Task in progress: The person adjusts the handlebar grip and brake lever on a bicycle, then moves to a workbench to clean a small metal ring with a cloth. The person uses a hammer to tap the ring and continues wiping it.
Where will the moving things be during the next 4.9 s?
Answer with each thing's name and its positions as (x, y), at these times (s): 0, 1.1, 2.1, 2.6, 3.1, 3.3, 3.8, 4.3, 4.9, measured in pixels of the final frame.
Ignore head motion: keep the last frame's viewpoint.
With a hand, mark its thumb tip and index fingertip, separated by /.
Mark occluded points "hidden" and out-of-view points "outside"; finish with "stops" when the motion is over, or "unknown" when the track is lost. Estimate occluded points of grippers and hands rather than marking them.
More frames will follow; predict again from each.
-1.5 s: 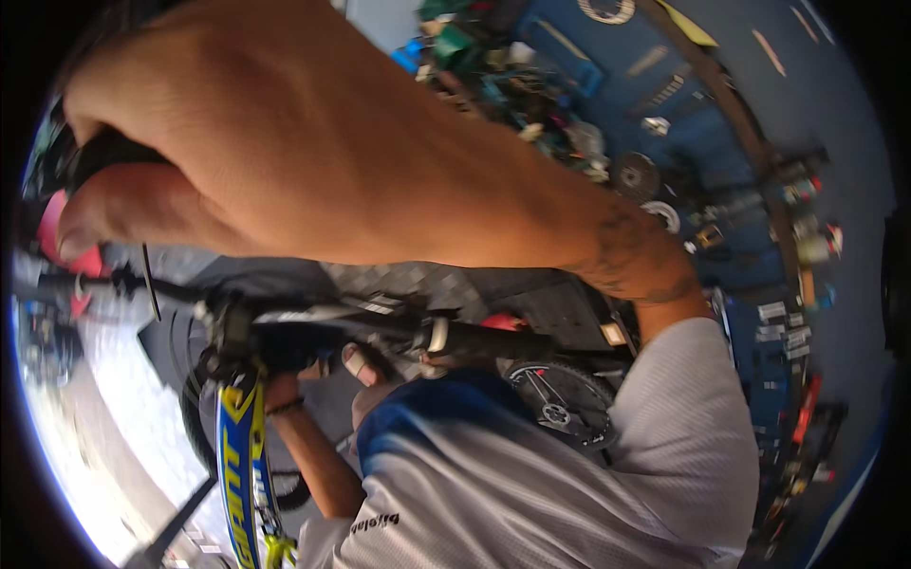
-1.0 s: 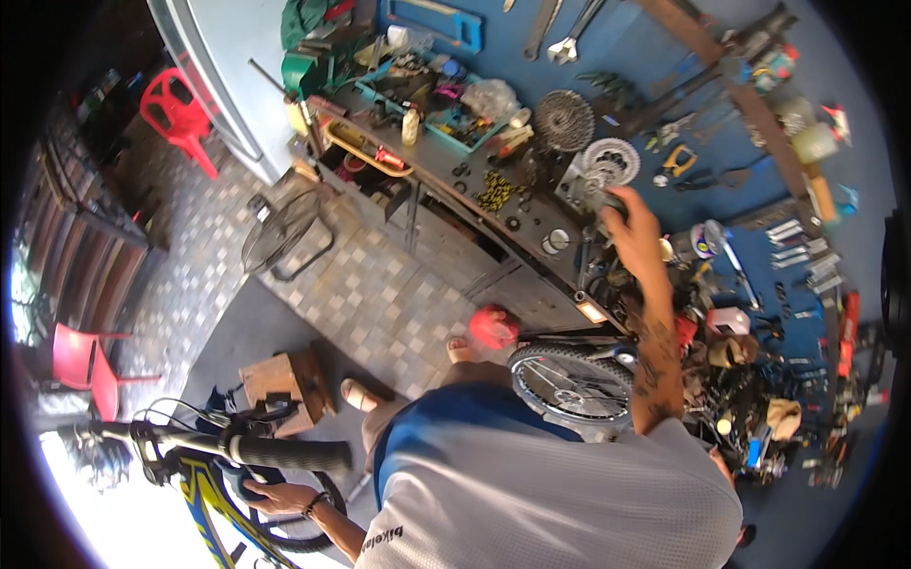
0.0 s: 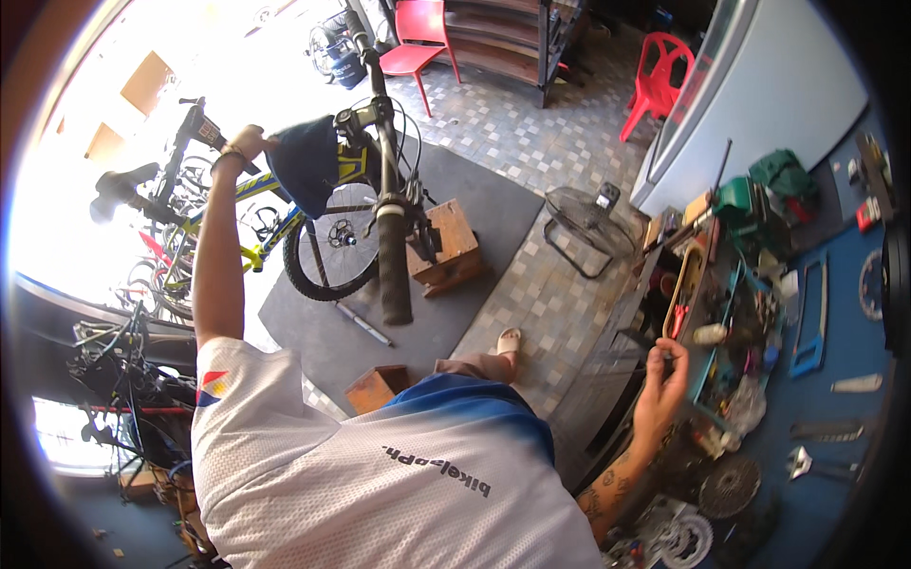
green T-handle hex key: (665, 364) (481, 105) (480, 157) (433, 77) (402, 71) (410, 68) (382, 22) (376, 27) (384, 40)
dark blue cloth: (303, 164) (313, 147) stops
black brake lever: hidden hidden hidden (402, 115) (401, 52) (410, 49) (420, 63) (421, 62) (428, 67)
black bicycle handlebar: (380, 111) (382, 115) (381, 136) stops
left hand: (275, 146)/(266, 134) (352, 143)/(356, 117) (471, 149)/(478, 153) (432, 74)/(419, 76) (402, 59)/(403, 66) (413, 54)/(415, 61) (392, 21)/(369, 23) (385, 25)/(365, 29) (400, 36)/(380, 37)
right hand: (658, 350)/(656, 346) (478, 109)/(469, 104) (395, 207)/(398, 210) (393, 111)/(396, 114) (406, 42)/(401, 43) (419, 45)/(414, 41) (433, 60)/(425, 56) (431, 59)/(425, 57) (442, 61)/(435, 60)

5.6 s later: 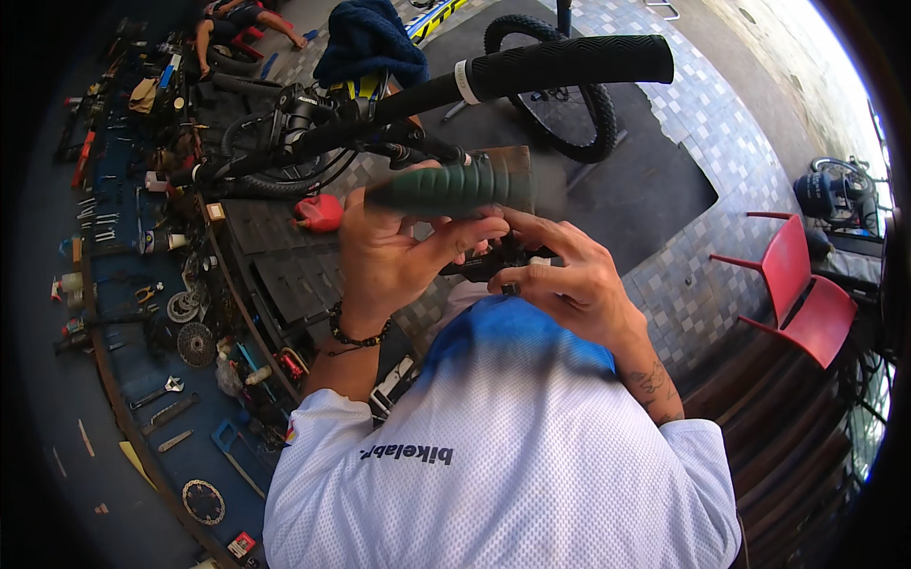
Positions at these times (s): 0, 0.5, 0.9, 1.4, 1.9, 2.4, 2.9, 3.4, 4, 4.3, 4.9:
green T-handle hex key: (450, 188) (423, 231) (417, 172) (349, 283) (339, 291) (339, 293) (349, 223) (364, 194) (371, 187) stops
dark blue cloth: (370, 43) (370, 43) (370, 43) (370, 43) (370, 43) (370, 43) (370, 43) (397, 51) (364, 63) (358, 67) (371, 66)
black brake lever: (504, 260) (504, 263) (505, 261) (491, 261) (469, 252) (450, 257) (437, 178) (448, 157) (448, 147) stops
left hand: (490, 224)/(490, 198) (496, 239)/(501, 211) (492, 232)/(496, 212) (445, 239)/(457, 225) (434, 263)/(450, 248) (447, 293)/(443, 256) (437, 206)/(425, 188) (444, 183)/(430, 165) (446, 170)/(431, 157) (443, 169)/(429, 149) (442, 165)/(425, 147)
right hand: (519, 294)/(502, 281) (517, 294)/(500, 279) (518, 293)/(501, 281) (518, 292)/(494, 292) (487, 281)/(463, 269) (466, 287)/(449, 272) (466, 60)/(447, 84) (478, 46)/(490, 38) (464, 92)/(445, 86) (448, 100)/(442, 101) (453, 86)/(444, 85)

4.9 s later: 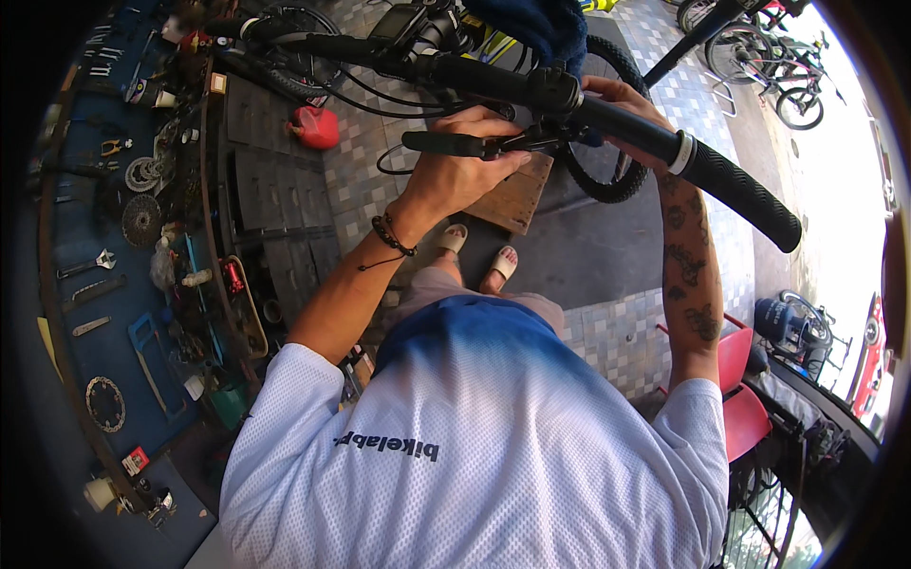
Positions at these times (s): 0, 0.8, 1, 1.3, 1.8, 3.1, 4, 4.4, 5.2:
green T-handle hex key: (443, 144) (433, 138) (431, 129) (422, 118) (420, 126) (386, 232) (367, 196) (434, 188) outside
dark blue cloth: (538, 31) (551, 26) (542, 33) (538, 24) (543, 77) (715, 66) outside hidden hidden
black brake lever: (538, 141) (536, 135) (536, 134) (542, 145) (562, 159) (522, 238) (546, 229) (585, 240) (631, 193)
left hand: (525, 158)/(517, 131) (521, 156)/(510, 131) (520, 157)/(508, 128) (530, 167)/(523, 139) (542, 178)/(542, 153) (499, 268)/(504, 236) (512, 256)/(524, 216) (544, 254)/(567, 219) (442, 0)/(500, 15)
right hand: (578, 94)/(561, 84) (620, 80)/(589, 61) (587, 129)/(573, 92) (621, 118)/(578, 73) (589, 144)/(547, 110) outside (861, 246)/(839, 234) (565, 269)/(628, 216) (626, 198)/(637, 177)

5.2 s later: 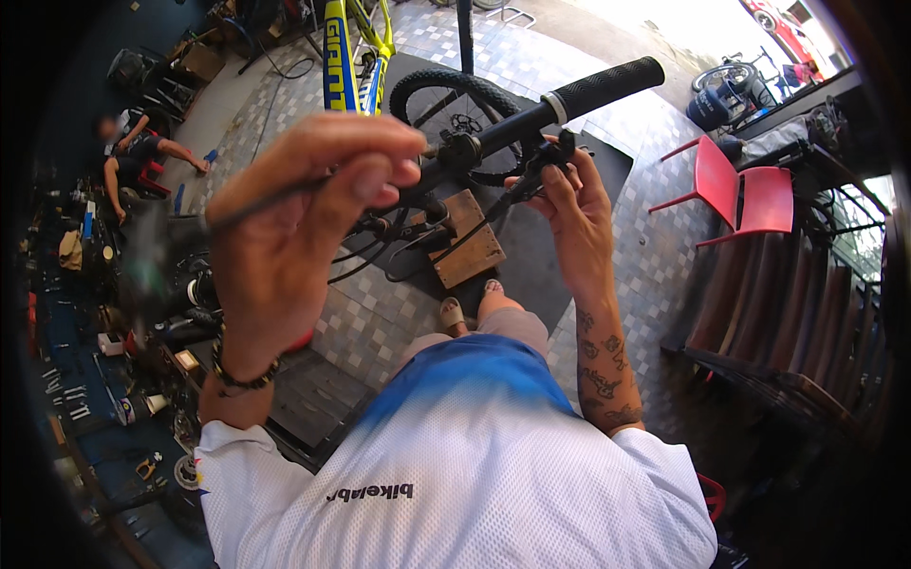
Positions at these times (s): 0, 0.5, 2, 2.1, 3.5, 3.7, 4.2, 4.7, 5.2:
green T-handle hex key: (154, 256) outside (550, 0) (548, 1) outside outside outside outside outside
black brake lever: (549, 161) (519, 131) (535, 134) (535, 134) (546, 103) (533, 119) hidden hidden hidden
black bicycle handlebar: (342, 228) (345, 218) (353, 212) (354, 212) (352, 213) (352, 209) (339, 221) (332, 216) (331, 208)
left hand: (366, 165)/(399, 143) (473, 24)/(483, 29) (520, 55)/(535, 43) (521, 54)/(533, 42) outside outside unknown
right hand: (551, 167)/(541, 146) (540, 97)/(523, 104) (556, 90)/(563, 96) (556, 91)/(563, 97) (515, 69)/(550, 85) (517, 66)/(551, 87) (581, 73)/(569, 66) (568, 74)/(562, 69) (552, 72)/(570, 84)

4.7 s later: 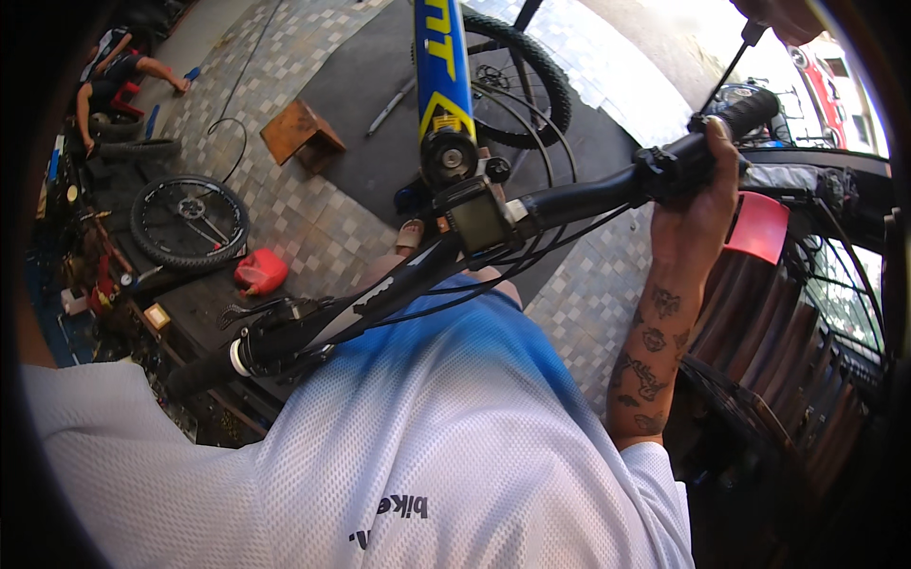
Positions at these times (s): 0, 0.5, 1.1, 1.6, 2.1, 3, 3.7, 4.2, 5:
green T-handle hex key: (759, 24) (777, 39) (765, 57) (776, 50) (746, 39) (752, 36) (760, 26) (755, 27) (763, 42)
black bicycle handlebar: (477, 238) (467, 237) (461, 238) (453, 238) (454, 239) (467, 246) (472, 247) (466, 242) (459, 242)
left hand: (760, 22)/(769, 30) (782, 12)/(782, 32) (743, 3)/(762, 12) unknown
right hand: (721, 139)/(705, 119) (717, 137)/(705, 136) (711, 135)/(703, 136) (710, 133)/(701, 136) (712, 135)/(701, 136) (716, 133)/(706, 130) (716, 137)/(706, 134) (714, 136)/(707, 136) (714, 144)/(709, 145)

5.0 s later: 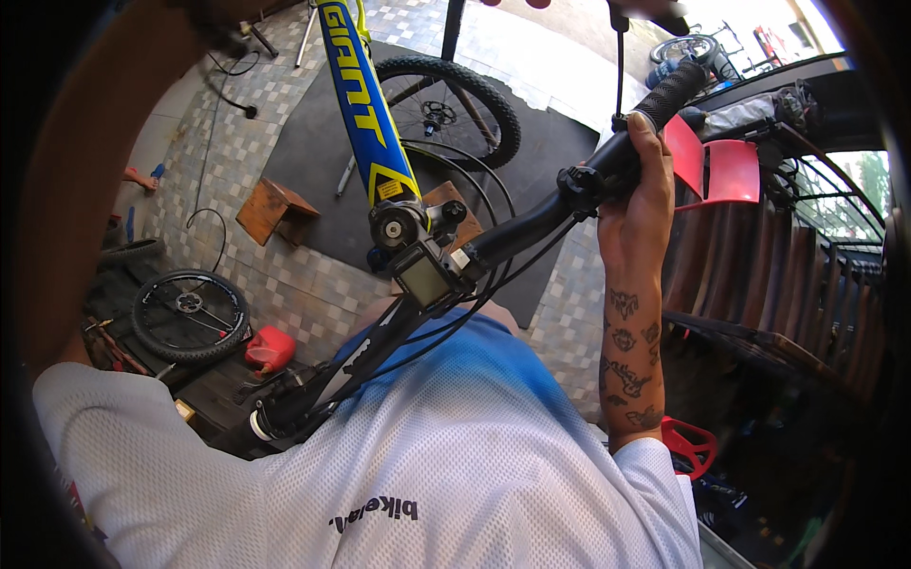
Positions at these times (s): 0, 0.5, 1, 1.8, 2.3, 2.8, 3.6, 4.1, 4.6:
green T-handle hex key: (633, 13) (621, 10) (643, 32) (661, 73) (642, 62) (458, 151) (354, 224) stops
black brake lever: hidden (610, 180) (589, 183) (592, 181) (589, 171) (599, 174) (631, 180) (630, 203) (638, 221)
black bicycle handlebar: (433, 287) (399, 284) (362, 279) (348, 272) (354, 264) (389, 261) (446, 229) (444, 238) (446, 244)
left hand: (685, 21)/outside outside (646, 11)/(669, 18) (733, 62)/(653, 29) (697, 12)/(674, 27) unknown
right hand: (637, 126)/(640, 124) (648, 160)/(618, 140) (632, 161)/(599, 145) (633, 178)/(603, 164) (630, 158)/(600, 154) (737, 163)/(726, 135) (666, 154)/(677, 109) (669, 176)/(687, 137) (669, 198)/(693, 158)

